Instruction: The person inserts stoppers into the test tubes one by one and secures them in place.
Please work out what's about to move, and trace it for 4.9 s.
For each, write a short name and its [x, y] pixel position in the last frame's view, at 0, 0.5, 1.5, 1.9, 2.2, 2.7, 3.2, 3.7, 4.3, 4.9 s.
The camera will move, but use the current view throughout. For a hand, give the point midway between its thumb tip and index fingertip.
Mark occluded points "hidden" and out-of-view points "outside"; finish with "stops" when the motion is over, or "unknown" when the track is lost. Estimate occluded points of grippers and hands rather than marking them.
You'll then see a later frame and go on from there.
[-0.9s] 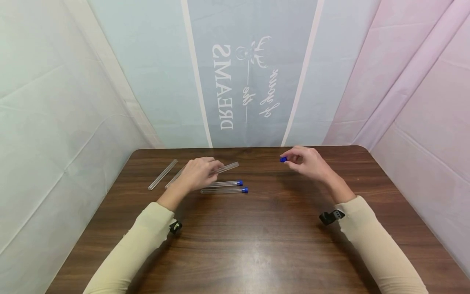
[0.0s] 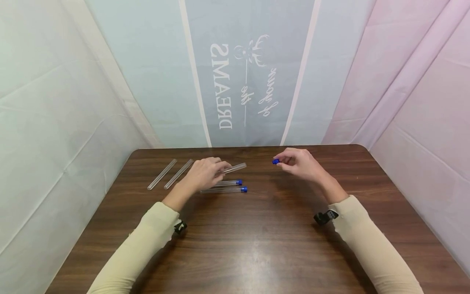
clear test tube: [227, 171] [232, 171] [239, 172] [240, 172] [240, 173] [239, 173] [236, 171] [237, 173] stops
blue stopper: [276, 162] [271, 164] [262, 166] [261, 167] [260, 167] [260, 167] [256, 164] [258, 167] [260, 170] [260, 172]
left hand: [230, 172] [234, 172] [242, 173] [243, 173] [243, 173] [242, 174] [239, 173] [240, 175] stops
right hand: [281, 163] [277, 166] [267, 168] [265, 169] [265, 169] [264, 169] [268, 166] [268, 169] [267, 175] [266, 176]

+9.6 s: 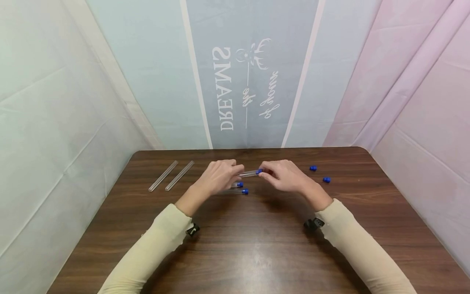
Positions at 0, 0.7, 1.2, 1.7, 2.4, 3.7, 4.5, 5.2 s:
clear test tube: [241, 175] [240, 176] [240, 175] [240, 176] [242, 175] [237, 175] [228, 173] [217, 173]
blue stopper: [258, 172] [260, 173] [259, 172] [257, 174] [261, 171] [259, 172] [248, 170] [238, 171]
left hand: [243, 177] [244, 178] [243, 177] [244, 177] [246, 176] [239, 176] [229, 175] [218, 175]
right hand: [264, 175] [266, 176] [264, 177] [262, 179] [266, 176] [270, 177] [282, 177] [298, 171]

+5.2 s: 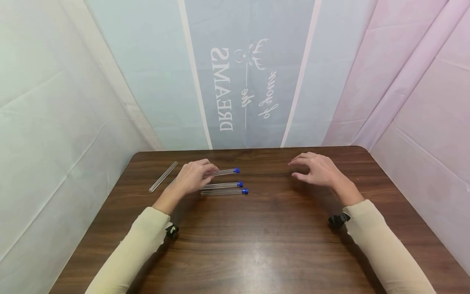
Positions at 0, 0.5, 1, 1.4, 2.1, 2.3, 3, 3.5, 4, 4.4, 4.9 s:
right hand: [297, 170] [302, 165] [307, 163] [312, 161] [316, 166] stops

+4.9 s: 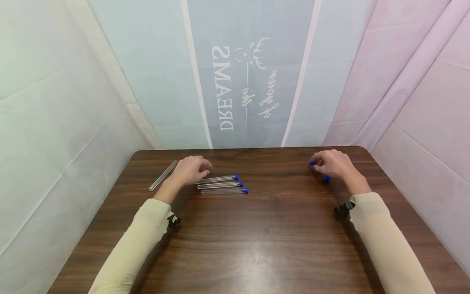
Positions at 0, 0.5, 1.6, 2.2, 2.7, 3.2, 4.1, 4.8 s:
clear test tube: hidden hidden [182, 171] [182, 173] [182, 174] [183, 175] [186, 166] [192, 167]
left hand: [212, 171] [202, 171] [188, 171] [188, 174] [186, 175] [185, 175] [189, 164] [194, 165]

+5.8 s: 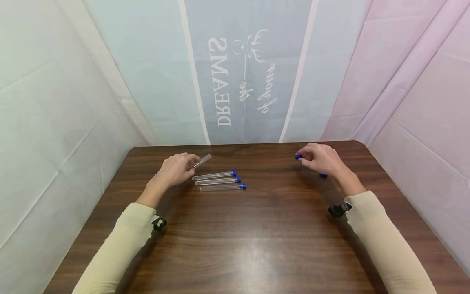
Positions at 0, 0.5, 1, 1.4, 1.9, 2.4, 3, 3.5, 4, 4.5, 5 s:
clear test tube: [195, 166] [198, 167] [203, 168] [206, 167] [212, 168] [218, 169] [224, 171] [229, 172] [234, 171] [236, 172] [238, 173]
blue stopper: [298, 157] [297, 160] [294, 160] [291, 160] [284, 162] [279, 162] [273, 165] [268, 165] [266, 165] [263, 166] [262, 167]
left hand: [197, 166] [201, 167] [206, 167] [211, 166] [217, 167] [223, 168] [229, 171] [234, 172] [239, 171] [241, 172] [243, 173]
right hand: [304, 159] [302, 161] [300, 161] [297, 161] [289, 163] [284, 164] [278, 167] [274, 167] [271, 167] [268, 168] [266, 169]

